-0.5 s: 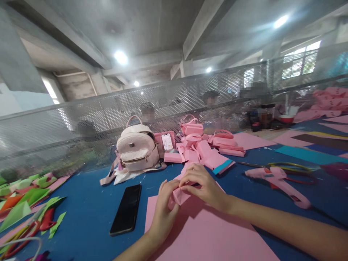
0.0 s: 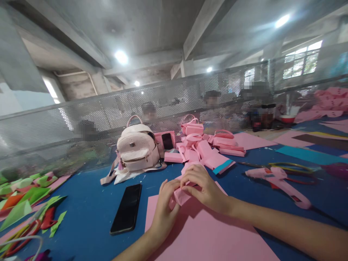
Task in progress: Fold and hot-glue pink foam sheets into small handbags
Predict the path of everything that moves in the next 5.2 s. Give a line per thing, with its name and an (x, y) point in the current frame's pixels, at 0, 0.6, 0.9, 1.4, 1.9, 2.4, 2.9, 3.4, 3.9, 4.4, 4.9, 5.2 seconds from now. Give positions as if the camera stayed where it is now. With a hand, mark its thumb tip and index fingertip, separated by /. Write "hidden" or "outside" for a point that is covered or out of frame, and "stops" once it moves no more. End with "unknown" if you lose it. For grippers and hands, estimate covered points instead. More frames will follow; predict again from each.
right hand: (181, 185)/(184, 189) (182, 181)/(184, 184) (183, 178)/(184, 182) (183, 177)/(186, 182) (179, 194)/(181, 198) (183, 189)/(185, 194) (181, 186)/(181, 192) (181, 191)/(183, 196) (181, 189)/(185, 193) (181, 187)/(183, 190) (180, 184)/(182, 186) (179, 190)/(183, 194)

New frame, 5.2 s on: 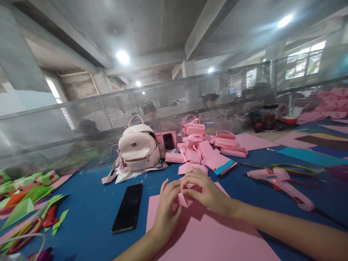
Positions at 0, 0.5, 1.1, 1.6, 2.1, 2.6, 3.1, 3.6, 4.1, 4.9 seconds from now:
folded pink foam handbag body: (188, 189) (186, 189) (185, 188) (183, 185) stops
left hand: (182, 200)/(189, 190) (180, 198)/(186, 187) (179, 198)/(185, 187) (176, 197)/(184, 184) stops
right hand: (181, 190)/(185, 194) (182, 184)/(185, 186) (184, 183)/(187, 187) (184, 177)/(186, 180) (184, 177)/(187, 181) (184, 178)/(187, 182) (184, 179)/(187, 181) (187, 178)/(189, 184) (185, 181)/(186, 184) (184, 181)/(187, 183)

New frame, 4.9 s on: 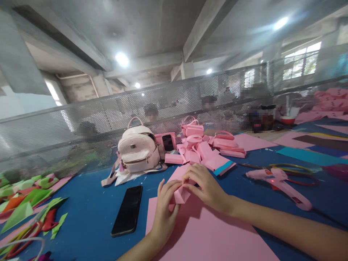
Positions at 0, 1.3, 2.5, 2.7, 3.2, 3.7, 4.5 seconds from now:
right hand: (183, 182)/(186, 184) (190, 172)/(191, 180) (185, 179)/(189, 183) (186, 179)/(188, 183) (185, 182)/(186, 184) (186, 180)/(188, 184) (184, 183)/(190, 186)

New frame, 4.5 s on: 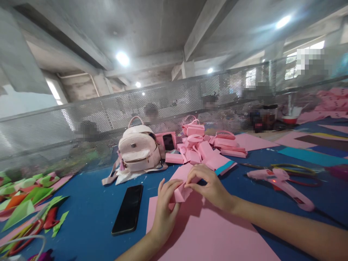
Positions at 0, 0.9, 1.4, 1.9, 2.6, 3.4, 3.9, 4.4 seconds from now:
folded pink foam handbag body: (183, 183) (185, 180) (185, 181) (183, 181) (183, 189) (177, 187) (176, 187) (183, 192)
left hand: (179, 197)/(184, 185) (179, 200)/(184, 185) (174, 200)/(183, 184) (175, 199)/(183, 184) (173, 186)/(165, 175) (176, 185)/(170, 176) (174, 184)/(169, 174) (182, 213)/(184, 181)
right hand: (185, 183)/(190, 185) (187, 210)/(188, 217) unknown

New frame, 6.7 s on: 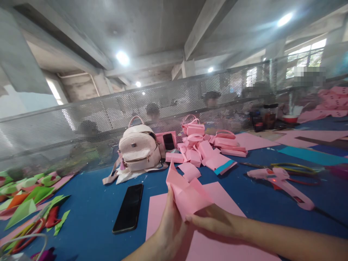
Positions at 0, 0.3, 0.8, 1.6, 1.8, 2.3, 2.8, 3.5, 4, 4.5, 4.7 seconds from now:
folded pink foam handbag body: (188, 193) (193, 186) (192, 174) (191, 183) (189, 177) (191, 175) (188, 198) (181, 206) (185, 204) (190, 176) (180, 182)
left hand: (174, 183)/(201, 185) (181, 187)/(184, 179) (177, 183)/(176, 175) (185, 199)/(174, 166) (181, 193)/(170, 164) (179, 189)/(174, 173) (169, 175)/(176, 173) (172, 178)/(174, 172) (178, 188)/(175, 167) (194, 223)/(181, 171) (196, 201)/(194, 183)
right hand: (187, 219)/(177, 196) (187, 216)/(185, 220) (194, 177)/(192, 174) (193, 177)/(189, 173) (193, 173)/(190, 174) (197, 168)/(193, 166) (204, 194)/(192, 190) (190, 186)/(185, 179) (189, 185)/(185, 176) (197, 175)/(197, 159) (191, 186)/(191, 166)

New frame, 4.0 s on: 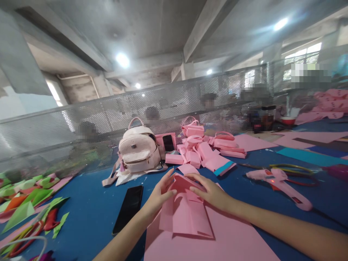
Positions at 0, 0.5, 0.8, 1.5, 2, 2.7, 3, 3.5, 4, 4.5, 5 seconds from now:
folded pink foam handbag body: (185, 205) (189, 177) (180, 183) (178, 186) (181, 187) (180, 184) (180, 181) (180, 180) (179, 183) (177, 185) (179, 189)
left hand: (178, 189)/(174, 169) (194, 224)/(181, 172) (196, 202)/(194, 184) (176, 189)/(174, 184) (177, 192)/(176, 183) (174, 192)/(173, 179) (168, 188)/(174, 180) (169, 184)/(173, 181) (175, 187)/(175, 183) (175, 188)/(171, 178) (177, 187)/(176, 182)
right hand: (189, 187)/(185, 177) (197, 177)/(196, 161) (190, 187)/(190, 167) (193, 188)/(190, 186) (197, 188)/(202, 190) (195, 182)/(207, 189) (194, 181)/(209, 188) (197, 181)/(208, 187) (195, 181)/(207, 188) (192, 191)/(196, 194) (191, 193)/(189, 193)

